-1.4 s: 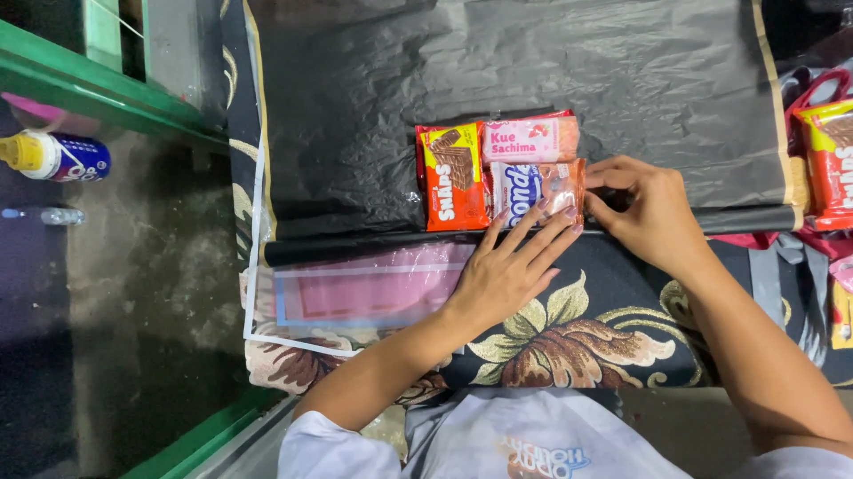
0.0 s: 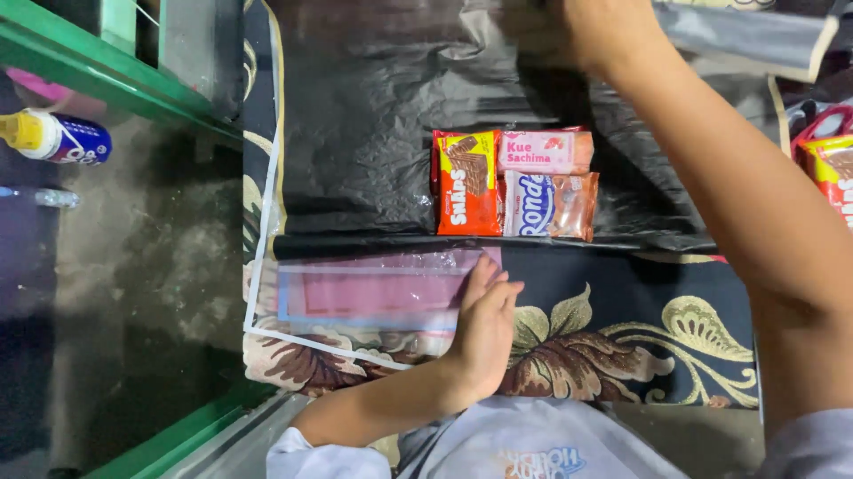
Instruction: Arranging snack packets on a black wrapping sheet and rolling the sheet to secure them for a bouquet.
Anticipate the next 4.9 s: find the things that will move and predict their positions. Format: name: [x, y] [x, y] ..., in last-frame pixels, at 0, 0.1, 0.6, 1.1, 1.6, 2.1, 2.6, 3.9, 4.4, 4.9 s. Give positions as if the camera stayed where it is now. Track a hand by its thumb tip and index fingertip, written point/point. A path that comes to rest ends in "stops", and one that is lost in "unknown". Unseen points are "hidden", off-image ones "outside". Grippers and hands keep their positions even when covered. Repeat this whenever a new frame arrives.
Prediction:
black wrapping sheet with gold border: [526, 120] [525, 137] [529, 197] [531, 196] [529, 195] [586, 160] hidden [526, 151] stops
left hand: [515, 288]/[485, 258] [508, 284]/[484, 258] [479, 258]/[490, 251] [486, 258]/[505, 250] [496, 265]/[487, 239] [533, 143]/[487, 125] unknown

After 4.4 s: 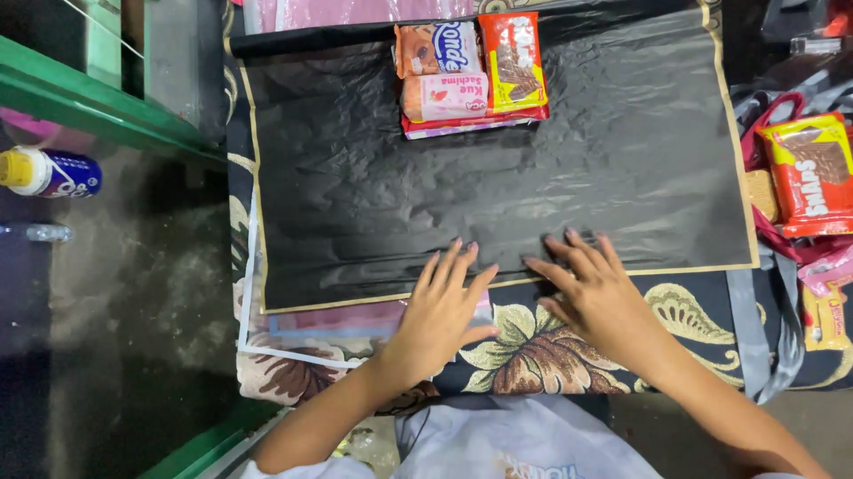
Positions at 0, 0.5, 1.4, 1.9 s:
left hand: [495, 327]/[494, 270] [487, 268]/[475, 264] [447, 244]/[418, 237] [433, 242]/[397, 237]
right hand: [539, 300]/[533, 263] [516, 250]/[529, 250] [570, 232]/[574, 226] [572, 230]/[593, 214]

